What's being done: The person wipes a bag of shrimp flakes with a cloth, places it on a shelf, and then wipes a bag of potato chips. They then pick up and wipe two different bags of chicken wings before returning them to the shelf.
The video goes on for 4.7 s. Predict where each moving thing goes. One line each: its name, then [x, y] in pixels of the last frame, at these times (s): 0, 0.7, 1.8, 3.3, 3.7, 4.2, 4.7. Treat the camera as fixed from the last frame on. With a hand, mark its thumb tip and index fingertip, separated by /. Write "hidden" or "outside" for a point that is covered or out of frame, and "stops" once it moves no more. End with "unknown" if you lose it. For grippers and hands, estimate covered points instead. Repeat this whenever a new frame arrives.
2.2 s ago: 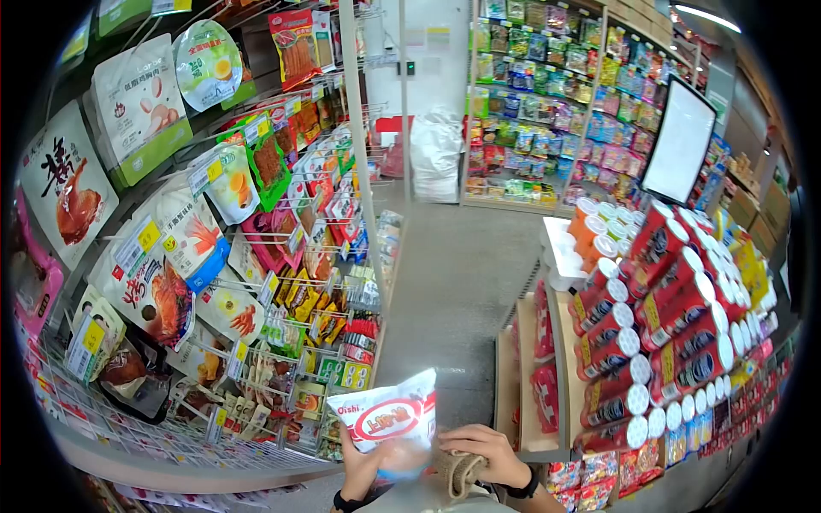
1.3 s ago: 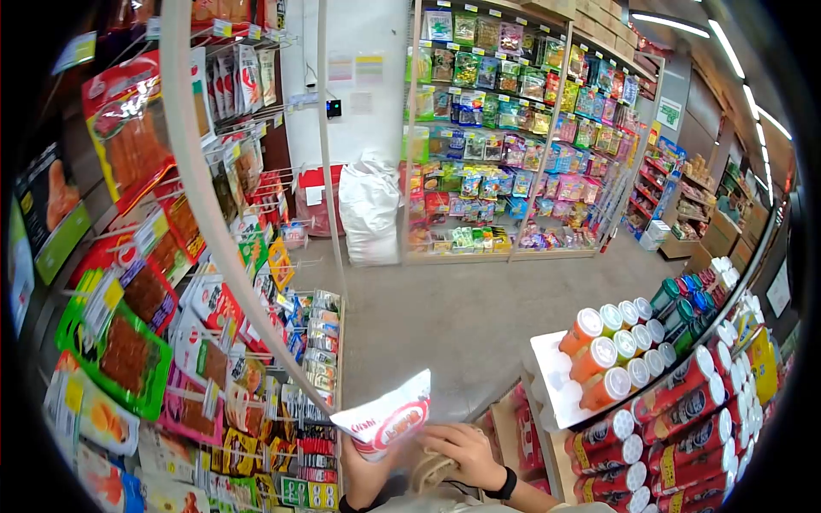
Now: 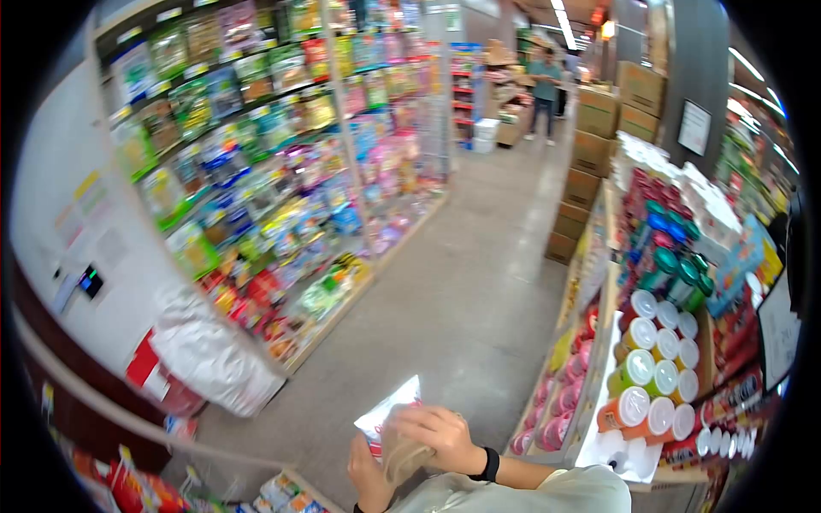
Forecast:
white Oishi shrimp flakes bag: [386, 418] [397, 252] [485, 166] [517, 110] [533, 112] [547, 105] [543, 104]
folded brown cloth: [404, 454] [413, 254] [504, 162] [537, 109] [552, 109] [555, 101] [554, 96]
left hand: [405, 446]/[373, 433] [396, 270]/[382, 253] [481, 165]/[476, 162] [517, 108]/[508, 108] [530, 109]/[525, 109] [544, 103]/[544, 104] [539, 102]/[538, 103]
right hand: [411, 438]/[399, 419] [413, 253]/[424, 234] [503, 160]/[506, 153] [536, 110]/[534, 104] [551, 110]/[550, 107] [555, 101]/[555, 99] [549, 95]/[550, 94]

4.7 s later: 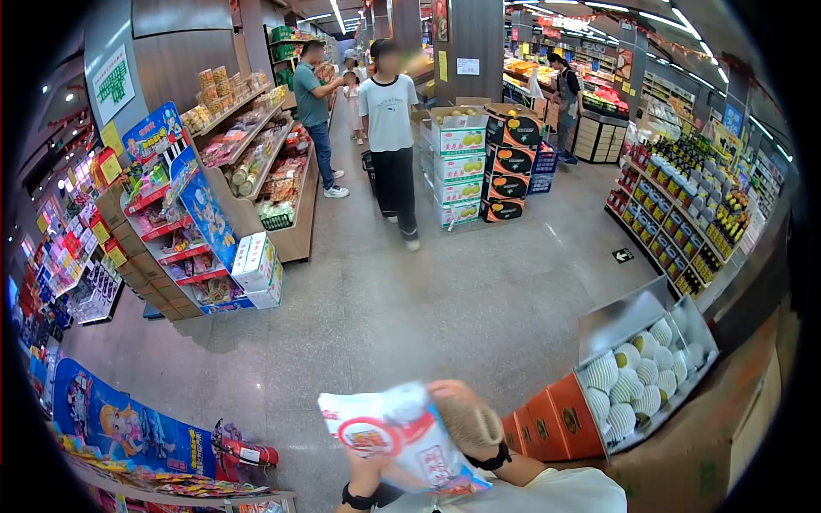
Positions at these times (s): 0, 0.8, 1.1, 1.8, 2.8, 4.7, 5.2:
white Oishi shrimp flakes bag: [403, 437] [523, 254] [555, 259] [584, 216] [639, 207] [728, 269] [757, 283]
folded brown cloth: [470, 425] [567, 264] [586, 257] [606, 200] [661, 191] [745, 245] [758, 265]
left hand: [383, 448]/[369, 422] [506, 242]/[508, 243] [546, 247]/[548, 248] [579, 208]/[586, 211] [643, 206]/[645, 210] [730, 268]/[730, 274] [761, 283]/[760, 289]
right hand: [433, 420]/[432, 393] [545, 253]/[549, 245] [573, 246]/[583, 241] [605, 195]/[613, 198] [659, 189]/[664, 188] [745, 247]/[749, 249] [757, 265]/[762, 272]

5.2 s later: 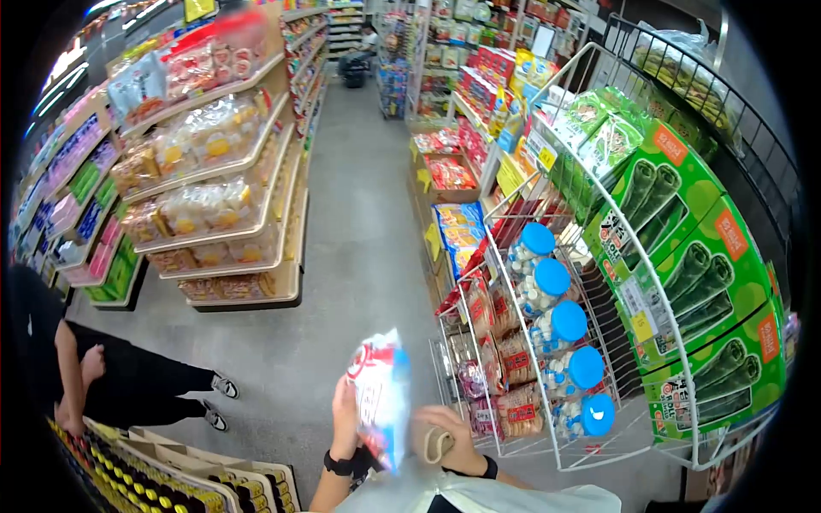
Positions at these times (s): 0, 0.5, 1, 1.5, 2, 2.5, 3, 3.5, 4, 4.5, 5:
white Oishi shrimp flakes bag: [381, 400] [392, 293] [379, 201] [354, 121] [356, 107] [357, 77] [351, 63] [345, 58] [349, 49] [359, 47] [351, 42]
folded brown cloth: [432, 445] [428, 261] [400, 190] [364, 111] [372, 94] [367, 73] [357, 62] [348, 56] [357, 42] [364, 41] [356, 40]
left hand: [351, 381]/[361, 371] [375, 271]/[381, 272] [365, 189]/[372, 190] [350, 118]/[345, 115] [353, 105]/[347, 105] [358, 74]/[350, 74] [352, 60]/[345, 60] [346, 57]/[338, 57] [352, 47]/[345, 48] [360, 46]/[353, 46] [352, 40]/[346, 41]
right hand: [418, 447]/[422, 409] [415, 260]/[425, 236] [397, 190]/[401, 173] [364, 113]/[369, 102] [371, 95]/[376, 88] [368, 74]/[370, 69] [359, 63]/[361, 59] [349, 57]/[350, 54] [356, 43]/[357, 39] [363, 42]/[365, 39] [357, 41]/[357, 38]

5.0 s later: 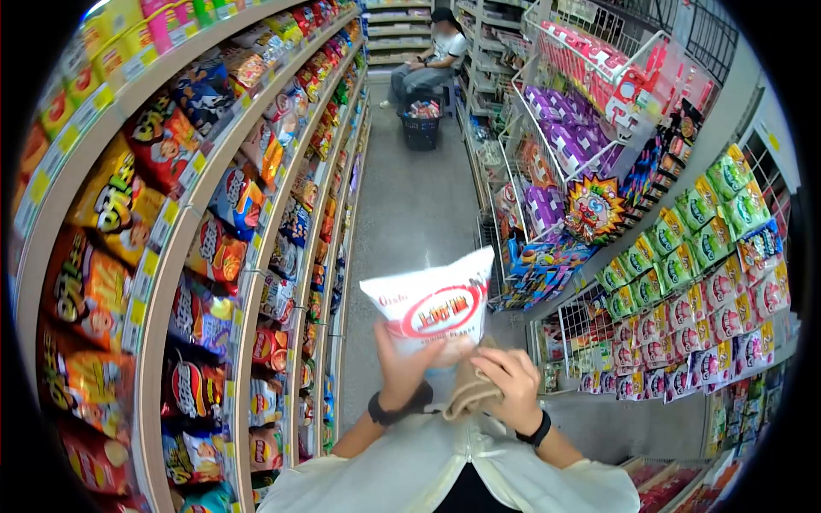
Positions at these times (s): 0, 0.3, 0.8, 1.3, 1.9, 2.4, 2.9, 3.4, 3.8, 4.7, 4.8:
white Oishi shrimp flakes bag: [434, 308] [411, 240] [382, 174] [394, 122] [340, 137] [330, 144] [322, 151] [314, 157] stops
folded brown cloth: [472, 387] [446, 255] [411, 211] [419, 133] [356, 134] [325, 153] [321, 152] [336, 125] [340, 126] [357, 100] [366, 115]
red Ridge potato chips bag: hidden hidden hidden hidden hidden hidden hidden [324, 135] [328, 131] [357, 137] [366, 138]
left hand: [440, 334]/[397, 309] [419, 264]/[386, 244] [388, 186]/[361, 180] [397, 132]/[370, 127] [339, 148]/[326, 140] [316, 150]/[316, 158] [309, 163]/[304, 169] [326, 137]/[318, 142] [333, 131]/[322, 137] [356, 137]/[353, 151] [368, 138]/[367, 154]
right hand: [478, 381]/[482, 356] [454, 247]/[451, 220] [418, 208]/[413, 190] [421, 138]/[408, 128] [358, 134]/[350, 131] [328, 149]/[320, 151] [320, 151]/[314, 155] [335, 127]/[327, 128] [340, 126]/[330, 127] [362, 96]/[356, 109] [369, 112]/[365, 124]

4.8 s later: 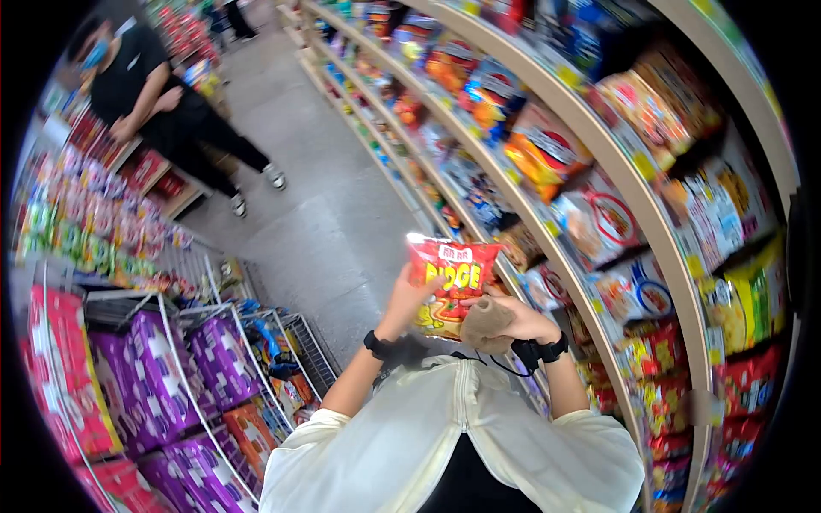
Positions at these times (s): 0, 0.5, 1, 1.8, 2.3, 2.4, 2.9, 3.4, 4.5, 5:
folded brown cloth: [486, 326] [325, 306] [236, 261] [202, 142] [162, 128] [153, 135] [141, 136] [130, 119] [94, 174] [84, 205]
red Ridge potato chips bag: [449, 285] [283, 328] [221, 290] [168, 179] [165, 161] [155, 164] [144, 166] [125, 143] [90, 194] [89, 221]
left hand: [437, 274]/[423, 257] [287, 341]/[265, 329] [217, 304]/[209, 297] [165, 185]/[156, 192] [162, 165]/[155, 171] [153, 166]/[146, 174] [142, 165]/[137, 177] [127, 139]/[120, 152] [94, 186]/[89, 201] [93, 204]/[91, 221]
right hand: [488, 339]/[469, 303] [328, 321]/[303, 297] [239, 269]/[218, 254] [206, 152]/[189, 137] [165, 135]/[153, 119] [158, 140]/[145, 128] [143, 139]/[134, 137] [131, 121]/[123, 121] [96, 173]/[89, 179] [84, 206]/[79, 212]

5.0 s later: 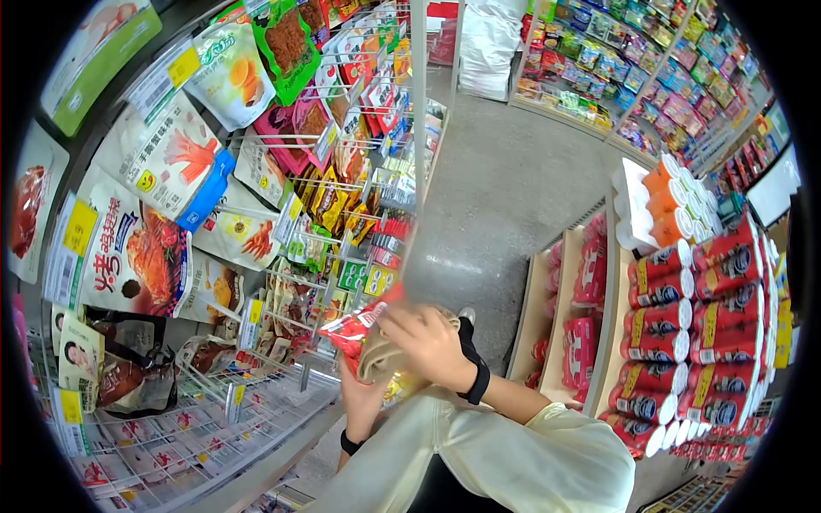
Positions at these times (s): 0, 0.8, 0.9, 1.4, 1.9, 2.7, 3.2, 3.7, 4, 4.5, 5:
folded brown cloth: [391, 349] [543, 162] [552, 145] [558, 109] [520, 59] [505, 30] [521, 24] [559, 27] [585, 33] [607, 46] [600, 52]
red Ridge potato chips bag: [361, 331] [517, 144] [521, 137] [533, 122] [507, 70] [483, 47] [494, 21] [521, 32] [555, 43] [595, 57] [603, 79]
left hand: [393, 365]/[352, 337] [536, 183]/[500, 145] [536, 174]/[504, 138] [540, 143]/[527, 118] [512, 88]/[503, 71] [485, 55]/[470, 41] [501, 25]/[483, 18] [515, 26]/[510, 29] [548, 35]/[552, 43] [592, 50]/[596, 58] [606, 75]/[610, 84]
right hand: [403, 339]/[388, 318] [549, 163]/[544, 137] [557, 146]/[553, 121] [567, 112]/[562, 89] [534, 66]/[528, 47] [512, 34]/[508, 22] [522, 26]/[520, 18] [555, 27]/[552, 23] [577, 31]/[583, 29] [603, 45]/[613, 45] [602, 54]/[609, 56]

